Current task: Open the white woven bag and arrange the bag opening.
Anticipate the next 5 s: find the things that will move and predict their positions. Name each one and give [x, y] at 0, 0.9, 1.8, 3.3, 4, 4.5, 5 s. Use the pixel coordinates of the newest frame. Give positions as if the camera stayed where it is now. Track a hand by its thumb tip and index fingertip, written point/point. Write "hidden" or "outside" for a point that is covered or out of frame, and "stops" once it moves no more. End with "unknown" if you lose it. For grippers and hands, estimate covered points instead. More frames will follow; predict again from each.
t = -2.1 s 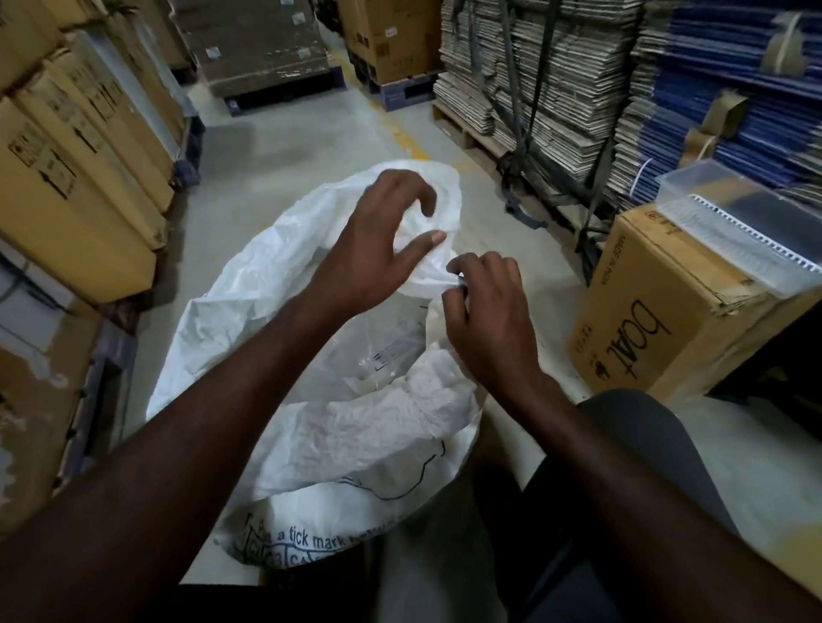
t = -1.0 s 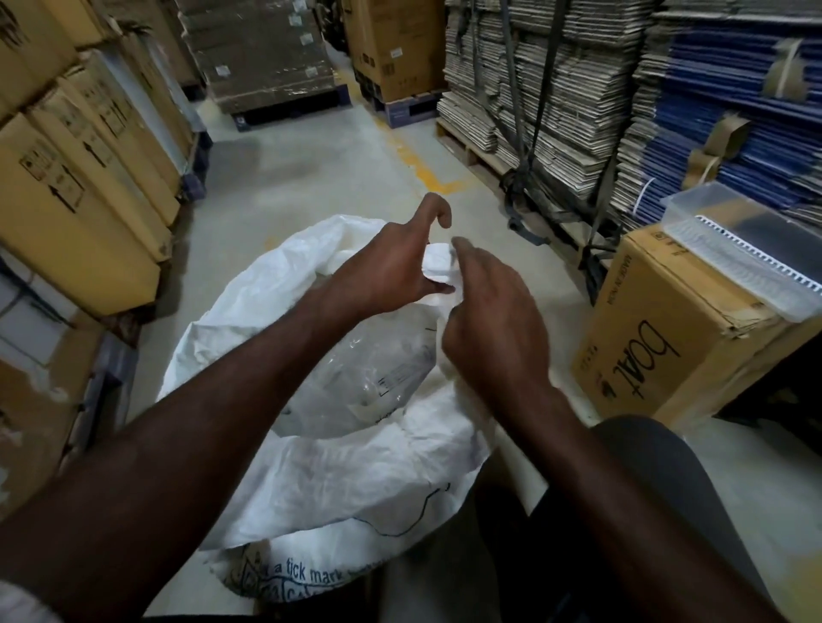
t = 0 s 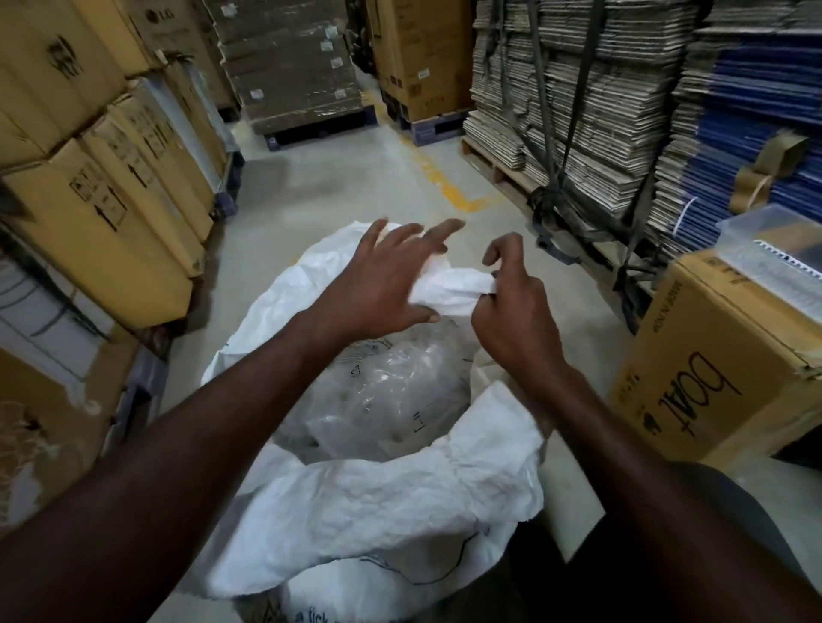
white woven bag: [372, 430] [369, 435] [362, 438] [371, 431] [359, 432] [378, 436] [370, 447]
left hand: [440, 318]/[450, 220] [396, 302]/[410, 231] [383, 345]/[367, 251] [278, 271]/[268, 266] [300, 314]/[269, 268] [230, 293]/[259, 307] [219, 379]/[210, 375]
right hand: [494, 300]/[490, 262] [471, 324]/[479, 266] [388, 327]/[406, 277] [308, 303]/[293, 248] [311, 301]/[317, 270] [268, 333]/[251, 282] [265, 328]/[258, 287]

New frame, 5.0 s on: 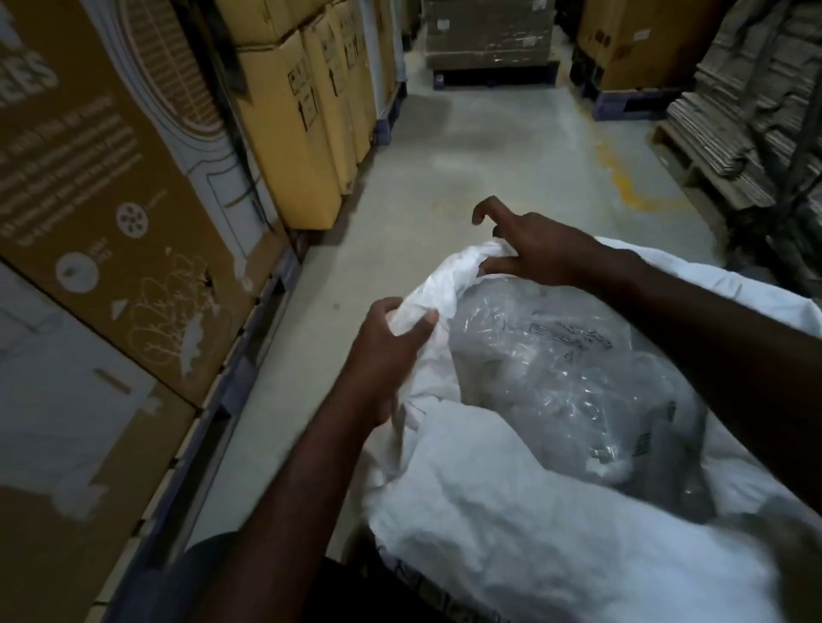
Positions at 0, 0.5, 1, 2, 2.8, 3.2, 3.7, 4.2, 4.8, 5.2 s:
white woven bag: [565, 443] [579, 448] [588, 450] [621, 476] [646, 493] [645, 480] [647, 485] [640, 478] [611, 461] [612, 467]
left hand: [435, 311]/[414, 302] [383, 245]/[448, 259] [413, 379]/[355, 318] [351, 335]/[356, 338] [458, 391]/[378, 334] [417, 395]/[405, 372] [442, 524]/[498, 406] [434, 428]/[435, 423] [501, 507]/[501, 434] [444, 428]/[464, 391]
right hand: [477, 273]/[481, 227] [427, 321]/[420, 244] [417, 311]/[409, 259] [477, 615]/[526, 425] [471, 434]/[471, 394] [514, 523]/[537, 409] [550, 457]/[548, 395] [512, 540]/[556, 395] [583, 477]/[565, 408] [580, 459]/[557, 387]

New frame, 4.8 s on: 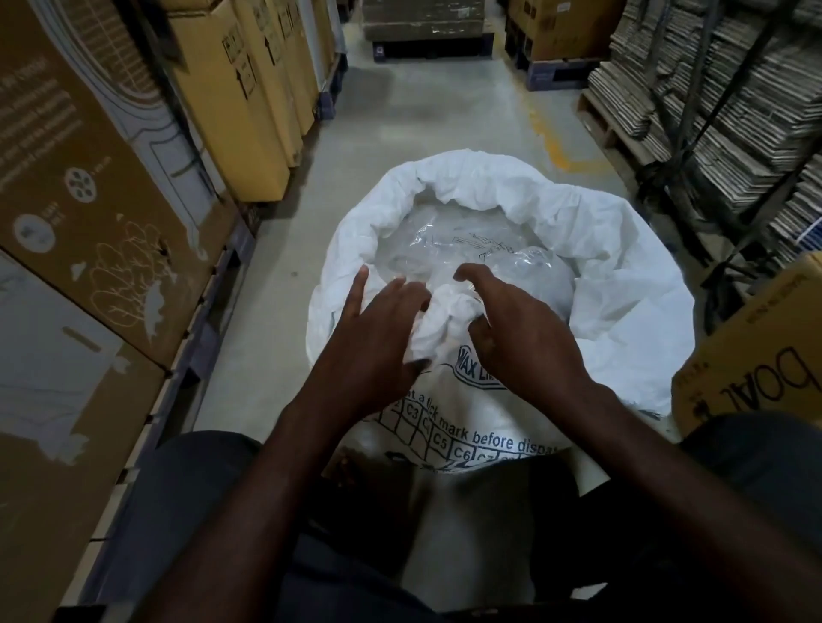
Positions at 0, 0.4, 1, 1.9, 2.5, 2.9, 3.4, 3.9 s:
left hand: [426, 358]/[422, 305] [378, 298]/[391, 271] [360, 332]/[402, 270] [403, 336]/[383, 311] [425, 344]/[437, 331] [493, 428]/[463, 391] [466, 388]/[465, 377] [517, 406]/[513, 350]
right hand: [478, 323]/[459, 270] [475, 311]/[449, 252] [461, 359]/[452, 269] [487, 374]/[478, 301] [494, 369]/[487, 359] [536, 377]/[517, 362] [518, 427]/[494, 373] [573, 353]/[558, 347]

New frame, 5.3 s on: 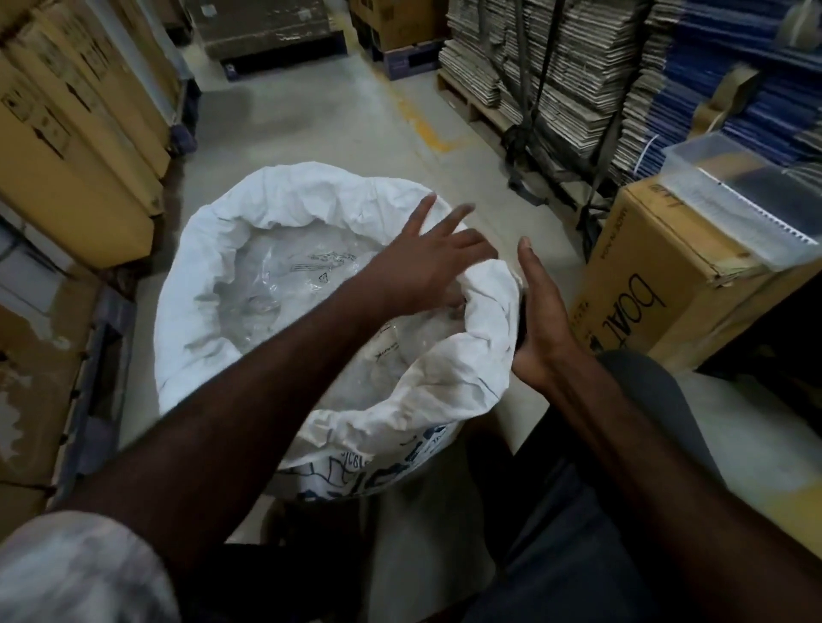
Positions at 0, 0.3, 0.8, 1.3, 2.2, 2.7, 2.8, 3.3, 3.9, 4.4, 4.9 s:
white woven bag: [337, 331] [342, 332] [315, 337] [319, 333] [332, 339] [339, 321] [332, 323] [340, 320] [347, 320] stops
left hand: [460, 297]/[487, 255] [452, 298]/[423, 284] [468, 219]/[439, 247] [448, 246]/[457, 239] [416, 228]/[395, 230] [397, 152]/[398, 199] [391, 151]/[392, 172] [358, 197]/[338, 181] [332, 229]/[333, 170] [270, 228]/[275, 206] [227, 197]/[246, 208]
right hand: [520, 241]/[463, 258] [459, 293]/[498, 257] [454, 305]/[467, 250] [497, 296]/[490, 272] [492, 277]/[481, 259] [421, 221]/[403, 180] [421, 220]/[407, 186] [418, 190]/[423, 198] [380, 219]/[350, 194] [360, 206]/[351, 210] [280, 224]/[270, 196]

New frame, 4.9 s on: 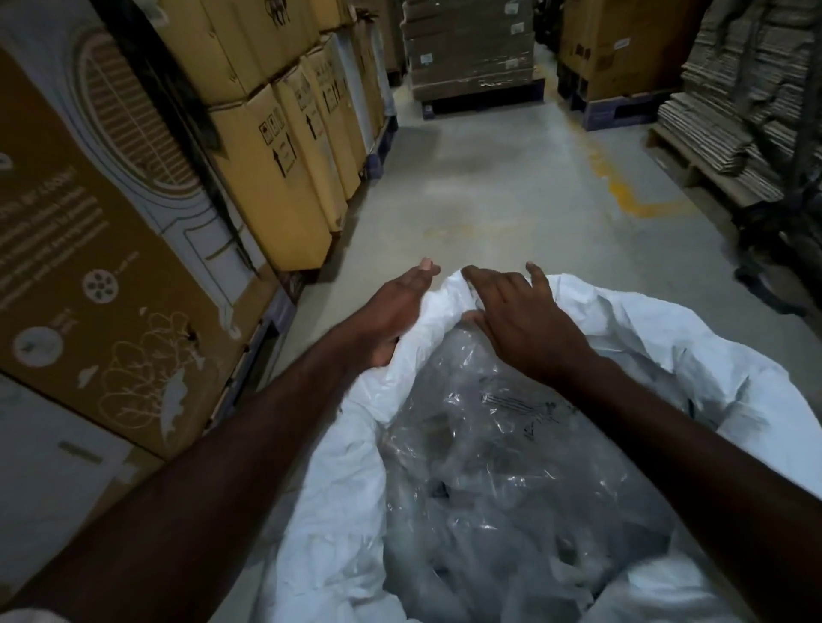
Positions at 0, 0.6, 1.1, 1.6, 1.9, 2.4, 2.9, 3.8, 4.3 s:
white woven bag: [539, 462] [531, 466] [504, 469] [499, 464] [514, 463] [525, 472] [525, 497] [520, 507] [527, 510]
left hand: [428, 262]/[439, 274] [376, 400]/[413, 341] [363, 366]/[379, 343] [355, 430]/[317, 376] [307, 384]/[315, 359] [310, 377]/[319, 357] [323, 432]/[346, 426] [354, 542]/[377, 459] outside/[449, 527]
right hand: [478, 306]/[474, 269] [470, 310]/[453, 291] [382, 362]/[365, 325] [384, 328]/[390, 338] [391, 329]/[373, 304] [370, 465]/[339, 389] [352, 534]/[340, 433] [410, 614]/[395, 482] [509, 602]/[473, 546]

